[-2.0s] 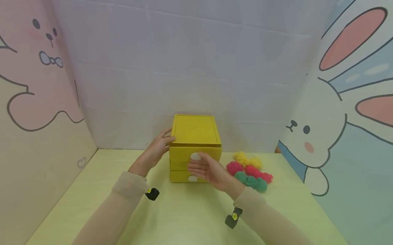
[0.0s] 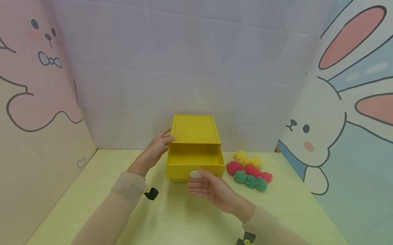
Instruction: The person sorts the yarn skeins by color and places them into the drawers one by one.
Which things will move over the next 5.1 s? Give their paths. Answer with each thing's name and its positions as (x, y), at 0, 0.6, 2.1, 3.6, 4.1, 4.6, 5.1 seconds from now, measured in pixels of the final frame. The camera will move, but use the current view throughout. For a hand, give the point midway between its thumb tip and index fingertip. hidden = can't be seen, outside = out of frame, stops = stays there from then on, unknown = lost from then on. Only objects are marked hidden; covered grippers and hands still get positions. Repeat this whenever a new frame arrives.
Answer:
oblong green yarn skein: (256, 183) (256, 183) hidden (255, 183) (256, 183) (258, 172) (248, 156)
right hand: (193, 174) (193, 175) (235, 184) (251, 184) (253, 185) (253, 174) (244, 158)

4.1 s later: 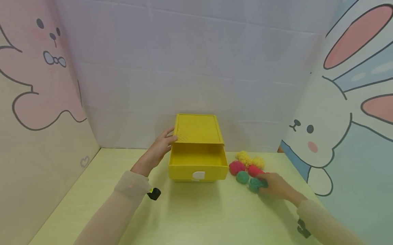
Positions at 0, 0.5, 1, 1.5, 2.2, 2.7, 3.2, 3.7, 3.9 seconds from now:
oblong green yarn skein: (259, 184) (261, 173) (251, 157) (231, 145) (199, 150) (188, 155) (183, 158) stops
right hand: (256, 185) (257, 174) (247, 158) (227, 147) (196, 151) (185, 156) (180, 159) stops

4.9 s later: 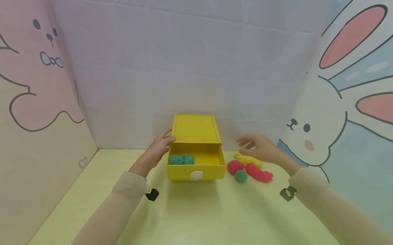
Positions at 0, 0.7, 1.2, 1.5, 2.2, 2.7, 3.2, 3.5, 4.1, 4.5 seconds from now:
round green yarn ball: (241, 176) (241, 176) (241, 176) (241, 176) (241, 176) (243, 179) (245, 178) (246, 173) (244, 157) (236, 149)
right hand: (237, 148) (241, 161) (241, 169) (240, 172) (238, 176) (239, 180) (242, 179) (243, 174) (240, 159) (232, 152)

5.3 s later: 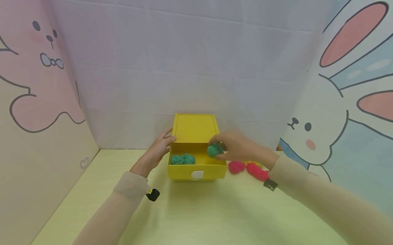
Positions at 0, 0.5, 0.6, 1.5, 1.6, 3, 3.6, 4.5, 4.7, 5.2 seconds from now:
yellow top drawer with white handle: (197, 172) (197, 172) (197, 172) (197, 172) (197, 172) (197, 172) (197, 172) (196, 172) (196, 171) (196, 162)
round green yarn ball: (215, 150) (208, 156) stops
right hand: (211, 153) (204, 158) (203, 159) (203, 158) (204, 156) (227, 170) (216, 188) (195, 177) (193, 175) (193, 165)

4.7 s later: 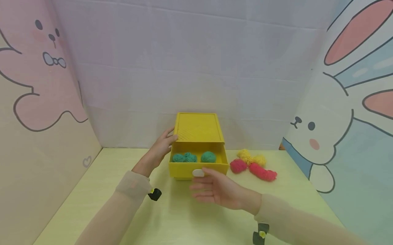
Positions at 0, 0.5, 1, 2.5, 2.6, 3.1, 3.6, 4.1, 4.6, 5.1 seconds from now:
yellow top drawer with white handle: (198, 170) (199, 162) (198, 153) (198, 150) stops
right hand: (196, 175) (196, 164) (195, 155) (195, 151) (195, 151) (202, 155) (212, 160) (207, 167) (198, 167) (195, 165)

